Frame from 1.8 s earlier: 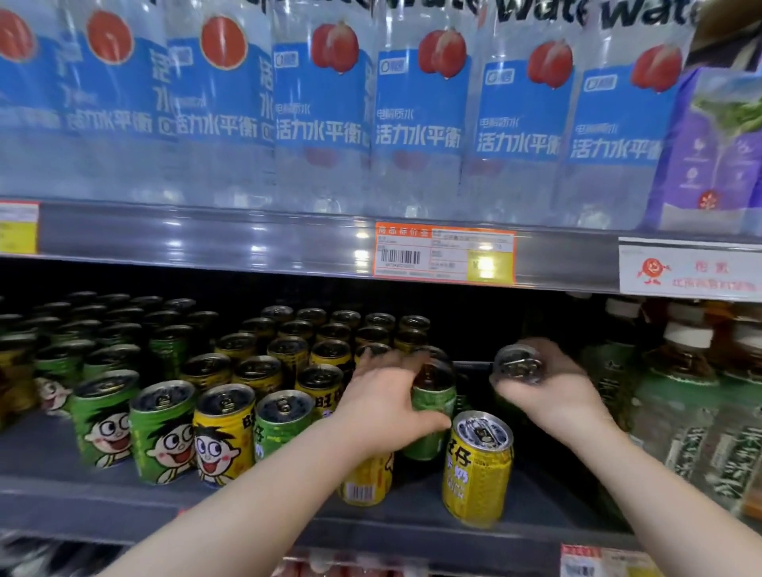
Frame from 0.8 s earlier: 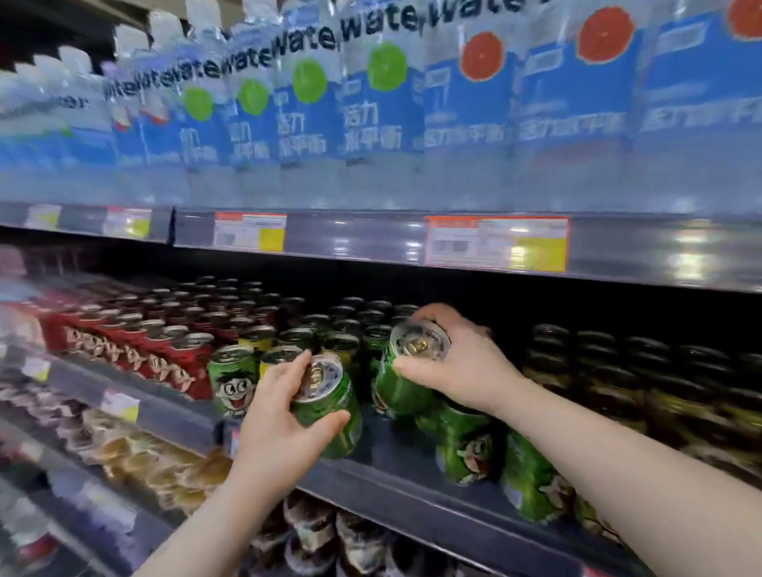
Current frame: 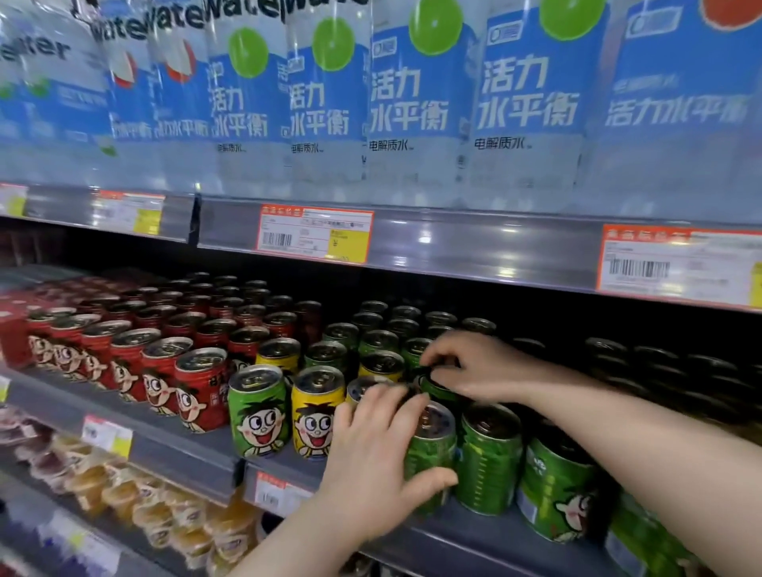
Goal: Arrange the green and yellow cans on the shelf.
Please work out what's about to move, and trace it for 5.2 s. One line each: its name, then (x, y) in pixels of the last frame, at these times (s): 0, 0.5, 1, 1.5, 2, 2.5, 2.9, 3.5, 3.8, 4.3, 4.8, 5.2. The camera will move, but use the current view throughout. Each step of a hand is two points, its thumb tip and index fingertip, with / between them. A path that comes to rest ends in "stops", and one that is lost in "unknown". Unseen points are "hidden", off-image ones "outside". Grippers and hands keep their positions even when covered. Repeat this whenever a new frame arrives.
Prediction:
green milk can: (438, 378) (470, 387) (507, 397) hidden hidden hidden hidden hidden hidden hidden hidden hidden
yellow milk can: (363, 395) (372, 429) (395, 344) outside outside outside outside outside outside outside hidden hidden
yellow milk can: (381, 370) (384, 372) (459, 329) outside outside outside outside outside outside hidden hidden hidden
green milk can: hidden hidden hidden hidden hidden hidden outside outside outside outside (649, 373) (387, 354)
green milk can: outside outside outside outside outside outside outside outside outside outside (502, 426) (293, 441)
left hand: (453, 458)/(423, 403) (376, 439)/(377, 363) (417, 357)/(381, 288) outside outside outside outside outside outside outside (544, 440)/(446, 332) (324, 453)/(259, 351)
right hand: (429, 370)/(413, 360) (389, 386)/(352, 347) (449, 354)/(457, 277) outside outside outside outside outside outside outside (645, 384)/(643, 312) (369, 355)/(386, 307)

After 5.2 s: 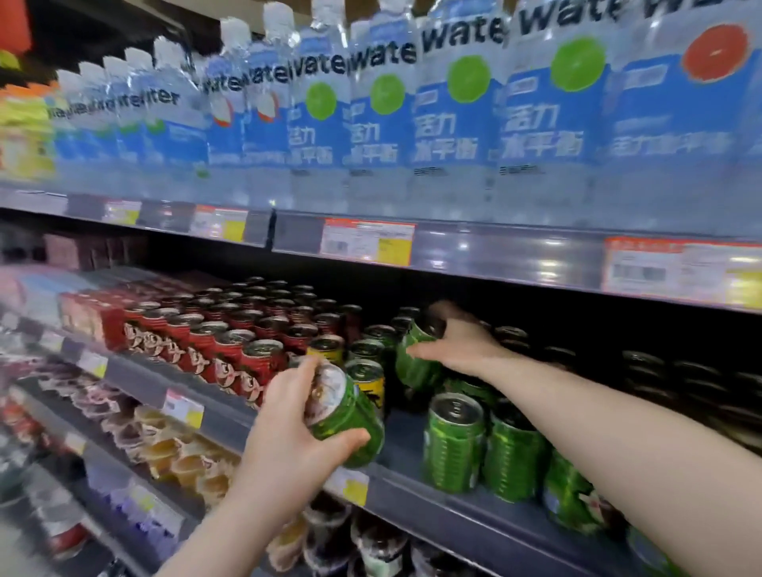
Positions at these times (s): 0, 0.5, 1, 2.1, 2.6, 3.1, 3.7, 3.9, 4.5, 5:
green milk can: (343, 414) (401, 408) (396, 420) stops
yellow milk can: (325, 351) (325, 351) hidden (374, 320) (675, 398) outside (674, 464) (724, 497) (661, 521) (661, 521)
yellow milk can: (366, 383) (366, 383) (355, 399) (444, 326) outside outside outside outside outside hidden
green milk can: (679, 521) (679, 521) (679, 521) (679, 521) (679, 521) (679, 521) (706, 454) outside (663, 393) (380, 339)
left hand: (368, 425)/(318, 338) (420, 422)/(405, 353) (321, 333)/(329, 329) (373, 285)/(366, 281) (720, 392)/(681, 347) outside (740, 467)/(669, 382) outside/(709, 405) (589, 459)/(566, 431) (329, 379)/(310, 331)
right hand: (407, 350)/(423, 309) (403, 359)/(413, 340) (350, 376)/(361, 351) (435, 325)/(449, 295) outside outside (700, 481)/(665, 371) outside/(749, 322) (656, 424)/(643, 318) (364, 350)/(383, 281)

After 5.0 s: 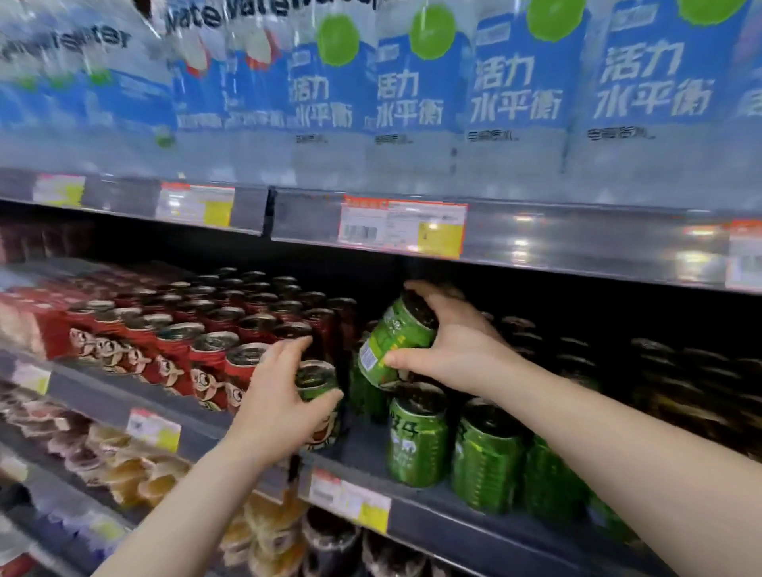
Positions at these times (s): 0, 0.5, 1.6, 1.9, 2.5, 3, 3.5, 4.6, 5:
green milk can: (488, 456) (488, 456) (492, 459) (495, 461) (495, 461) (495, 461) (495, 461) (525, 447) (465, 436)
green milk can: (396, 341) (361, 356) (361, 419) stops
green milk can: hidden hidden (361, 353) (370, 355) (369, 352) (402, 362) (397, 363) hidden hidden
green milk can: hidden hidden (483, 381) (483, 381) (482, 381) (482, 381) (430, 366) (443, 374) (443, 374)
left hand: (336, 389)/(310, 333) (324, 416)/(313, 349) (342, 401)/(330, 345) (372, 337)/(362, 324) (381, 356)/(364, 335) (410, 350)/(413, 335) (415, 360)/(422, 348) (459, 376)/(471, 363) (476, 388)/(494, 373)
right hand: (382, 356)/(397, 273) (352, 364)/(361, 294) (472, 450)/(471, 384) (438, 368)/(447, 341) (423, 385)/(416, 344) (486, 395)/(497, 369) (439, 384)/(449, 359) (499, 410)/(515, 371) (492, 453)/(483, 378)

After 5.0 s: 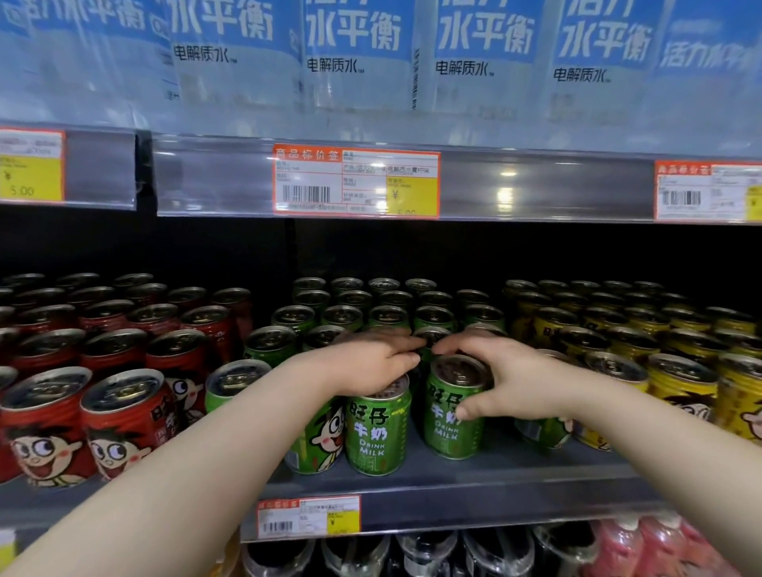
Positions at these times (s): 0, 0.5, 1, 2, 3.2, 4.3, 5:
green milk can: (455, 407) (447, 429) (447, 429) (447, 429) (447, 429) (447, 429) (477, 420)
green milk can: (377, 426) (377, 426) (377, 426) (377, 426) (377, 426) (415, 426) (419, 426)
green milk can: (317, 435) (317, 435) (317, 435) (318, 422) (347, 424) (352, 429) (352, 462)
green milk can: (236, 387) (236, 387) (236, 387) (254, 420) (282, 423) (276, 397) (276, 397)
green milk can: (545, 419) (545, 419) (517, 410) (536, 425) stops
left hand: (418, 354)/(425, 335) (418, 353)/(428, 334) (418, 352)/(428, 335) (273, 411)/(282, 347) (316, 438)/(304, 342) (387, 430)/(374, 351) (440, 426)/(445, 346)
right hand: (451, 412)/(425, 343) (470, 386)/(464, 326) (529, 417)/(481, 358) (307, 429)/(297, 350) (347, 410)/(335, 340) (433, 401)/(403, 344) (456, 400)/(445, 339)

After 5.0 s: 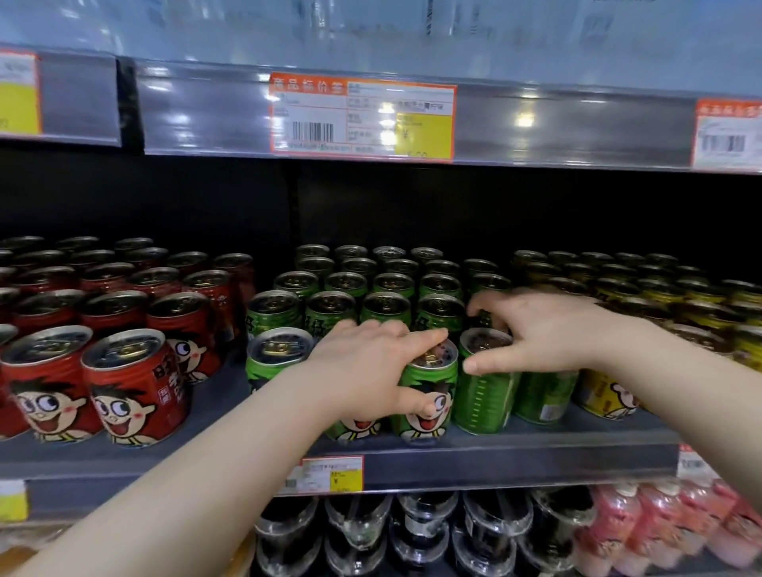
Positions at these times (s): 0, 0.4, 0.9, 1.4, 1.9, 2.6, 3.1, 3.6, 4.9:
green milk can: (274, 310) (274, 310) (274, 310) (274, 310) (274, 310) (274, 310) (275, 310) (276, 310) (291, 314)
left hand: (445, 391)/(452, 312) (444, 392)/(453, 313) (444, 392)/(451, 313) (443, 392)/(452, 311) (442, 392)/(451, 312) (441, 394)/(449, 314) (371, 288)/(362, 266) (303, 326)/(292, 288) (307, 313)/(300, 292)
right hand: (462, 365)/(452, 305) (483, 385)/(452, 311) (470, 384)/(453, 325) (539, 386)/(510, 315) (550, 395)/(508, 325) (548, 397)/(499, 320) (476, 315)/(483, 281) (481, 322)/(481, 279) (400, 326)/(389, 293)

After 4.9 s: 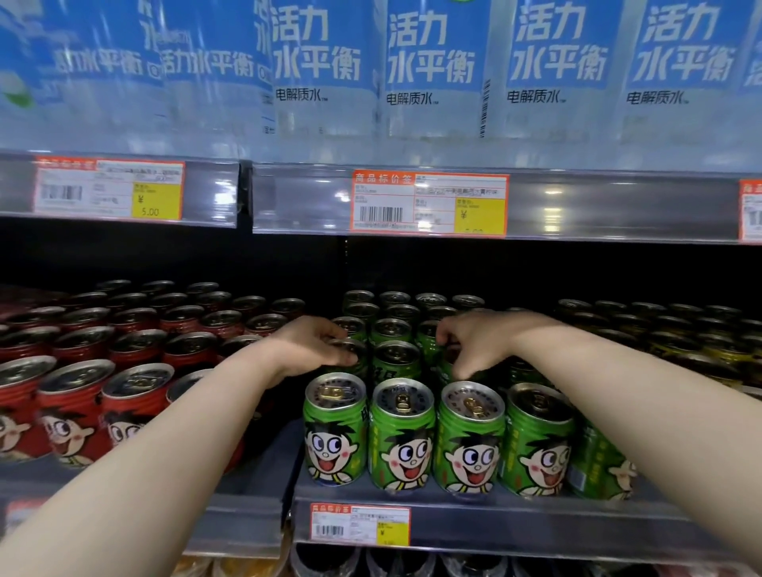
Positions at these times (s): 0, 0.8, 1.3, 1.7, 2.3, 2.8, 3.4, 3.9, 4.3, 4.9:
green milk can: (335, 428) (335, 428) (335, 428) (335, 428) (335, 428) (336, 430) (335, 444) (337, 452) stops
green milk can: (487, 365) (487, 365) (487, 365) (487, 365) (487, 365) (487, 365) (487, 365) (503, 365) (515, 365) (510, 365)
left hand: (356, 358)/(349, 337) (351, 324)/(334, 312) (363, 332)/(351, 324) (370, 331)/(353, 320) (354, 360)/(345, 336) (366, 394)/(352, 356) (401, 401)/(392, 336) (442, 362)/(430, 343) (440, 363)/(446, 347) (439, 362)/(447, 348)
right hand: (445, 375)/(433, 340) (425, 354)/(426, 336) (426, 359)/(426, 351) (426, 357)/(427, 352) (383, 368)/(387, 340) (385, 418)/(370, 370) (454, 324)/(444, 309) (455, 378)/(446, 334) (516, 383)/(490, 342) (553, 377)/(548, 342)

